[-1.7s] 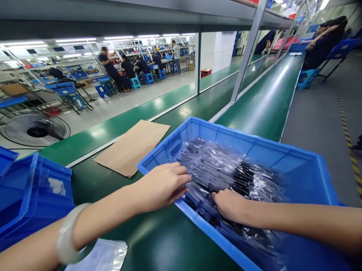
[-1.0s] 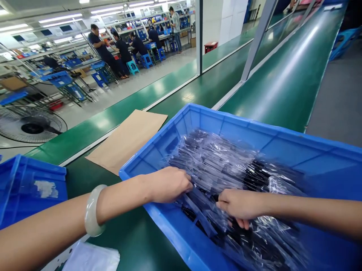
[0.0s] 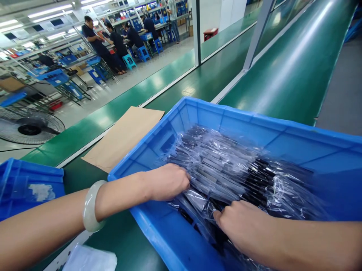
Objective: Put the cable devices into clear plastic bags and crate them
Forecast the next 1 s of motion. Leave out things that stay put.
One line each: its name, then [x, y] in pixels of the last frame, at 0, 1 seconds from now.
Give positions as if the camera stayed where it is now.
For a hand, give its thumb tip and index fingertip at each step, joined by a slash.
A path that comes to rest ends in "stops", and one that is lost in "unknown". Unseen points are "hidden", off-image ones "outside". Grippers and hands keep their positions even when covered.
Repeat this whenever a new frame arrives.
bundle of bagged cable devices: [205, 209] [211, 215]
left hand: [180, 188]/[178, 192] [197, 202]/[195, 200]

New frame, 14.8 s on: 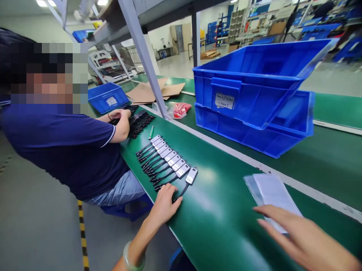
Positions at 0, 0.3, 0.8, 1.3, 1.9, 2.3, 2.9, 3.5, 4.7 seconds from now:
row of silver cable devices: [164, 160] [165, 161] [166, 164] [184, 190] [199, 201] stops
silver device with black cable: [191, 177] [191, 178] [192, 178] [232, 211] outside outside outside outside outside
clear plastic bag: hidden hidden hidden hidden [290, 209] [291, 212] [303, 242] [308, 258] [300, 257]
left hand: [177, 193]/[175, 190] [154, 148]/[149, 143] [155, 147]/[151, 145] [171, 170]/[164, 166] [290, 245]/[287, 238] [290, 229]/[284, 231] outside/[298, 270] outside outside
right hand: [247, 224]/[238, 213] [193, 214]/[191, 199] [184, 199]/[181, 190] [221, 236]/[221, 225] outside outside outside outside outside

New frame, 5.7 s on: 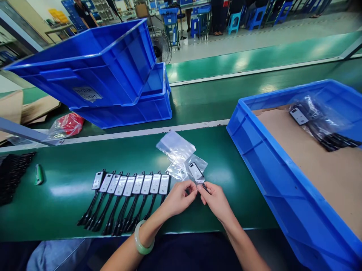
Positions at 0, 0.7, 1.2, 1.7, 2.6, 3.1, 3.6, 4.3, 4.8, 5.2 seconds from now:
silver device with black cable: [196, 173] [204, 170] [213, 183] [205, 177] [212, 200] [200, 194] [203, 189] [203, 178] [201, 192] [203, 193]
clear plastic bag: [194, 169] [190, 172] [195, 174] [195, 179] [207, 181] [193, 183] [200, 181] [202, 184] [205, 188] [209, 172]
left hand: [198, 190]/[196, 195] [188, 186]/[189, 191] [197, 188]/[192, 195] [195, 190]/[194, 197] [204, 189]/[203, 193] [206, 200]/[206, 202] [205, 200]/[204, 204] [206, 204]/[211, 194] [207, 191]/[210, 193] [225, 201]/[224, 201]
right hand: [197, 186]/[201, 196] [203, 182]/[206, 191] [219, 201]/[216, 209] [206, 189]/[208, 195] [223, 218]/[215, 222] [210, 204]/[210, 219] [218, 219]/[214, 214] [218, 207]/[212, 205] [217, 208]/[212, 205] [221, 204]/[216, 196]

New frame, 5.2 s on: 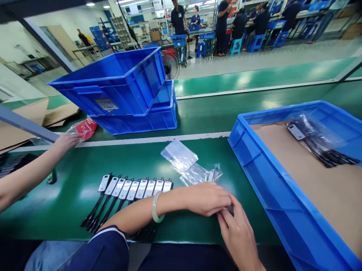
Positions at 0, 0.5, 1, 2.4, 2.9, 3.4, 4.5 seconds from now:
silver device with black cable: [204, 201] [207, 201] [210, 202] [189, 213] [180, 213] [194, 209] [230, 166]
clear plastic bag: [210, 181] [225, 218] [211, 202] [202, 205] [196, 208] [198, 210] [237, 173]
left hand: [224, 210]/[224, 209] [232, 211]/[231, 213] [222, 205]/[223, 194] [193, 214]/[196, 208] [187, 214]/[182, 211] [192, 206]/[197, 204] [157, 218]/[154, 224]
right hand: [221, 213]/[217, 205] [240, 219]/[233, 213] [227, 205]/[226, 207] [219, 217]/[217, 202] [249, 213]/[247, 215] [212, 218]/[216, 225] [245, 179]/[249, 181]

